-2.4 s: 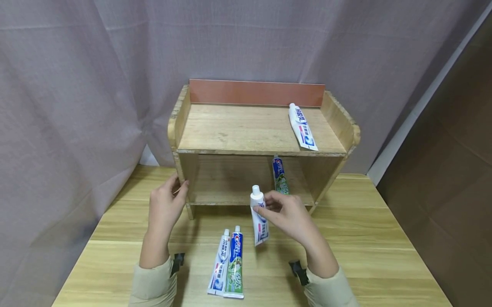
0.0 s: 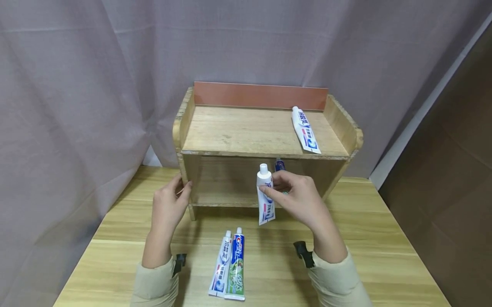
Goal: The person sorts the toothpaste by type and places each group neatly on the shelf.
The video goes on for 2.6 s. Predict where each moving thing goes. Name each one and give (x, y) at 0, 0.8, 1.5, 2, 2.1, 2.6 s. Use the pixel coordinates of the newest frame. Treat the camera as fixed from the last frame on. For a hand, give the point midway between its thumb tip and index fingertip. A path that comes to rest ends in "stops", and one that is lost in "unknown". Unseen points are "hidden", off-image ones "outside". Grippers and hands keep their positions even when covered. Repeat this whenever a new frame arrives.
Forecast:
white toothpaste tube: (266, 195) (263, 184) (263, 169) (264, 158) (264, 155) (264, 143)
right hand: (272, 187) (270, 176) (270, 161) (270, 147) (271, 144) (272, 131)

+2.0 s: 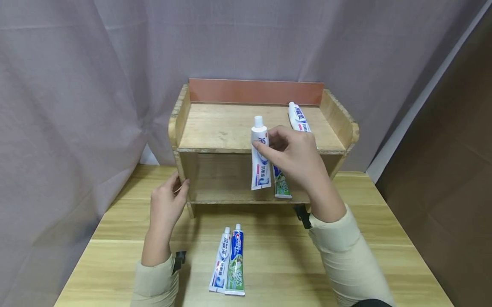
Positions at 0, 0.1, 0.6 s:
white toothpaste tube: (261, 154) (261, 151) (261, 140)
right hand: (267, 143) (268, 140) (268, 127)

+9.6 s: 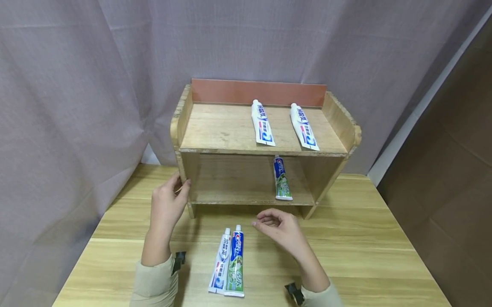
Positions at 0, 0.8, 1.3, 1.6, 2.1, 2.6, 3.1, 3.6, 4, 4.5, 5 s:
right hand: (263, 220) (258, 231) (255, 236) (254, 240) (252, 242) (250, 246) (248, 248) stops

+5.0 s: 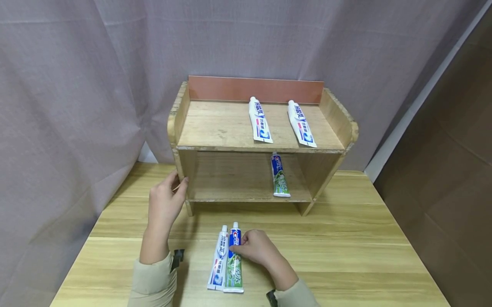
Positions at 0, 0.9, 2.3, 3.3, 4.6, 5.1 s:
blue and green toothpaste tube: (234, 258) (235, 258) (244, 257) (248, 251) (250, 244) (250, 241)
right hand: (246, 248) (245, 249) (250, 248) (255, 241) (257, 234) (257, 233)

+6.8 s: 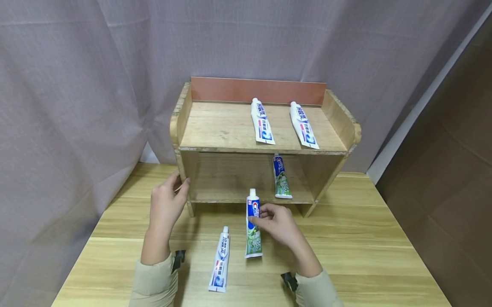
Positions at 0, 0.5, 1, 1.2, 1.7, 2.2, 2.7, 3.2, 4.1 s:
blue and green toothpaste tube: (254, 224) (253, 218) (253, 213) (253, 209) (252, 202) (250, 197) (251, 191) (253, 185) (254, 176)
right hand: (261, 217) (261, 212) (261, 207) (260, 204) (259, 196) (259, 192) (260, 186) (260, 180) (261, 170)

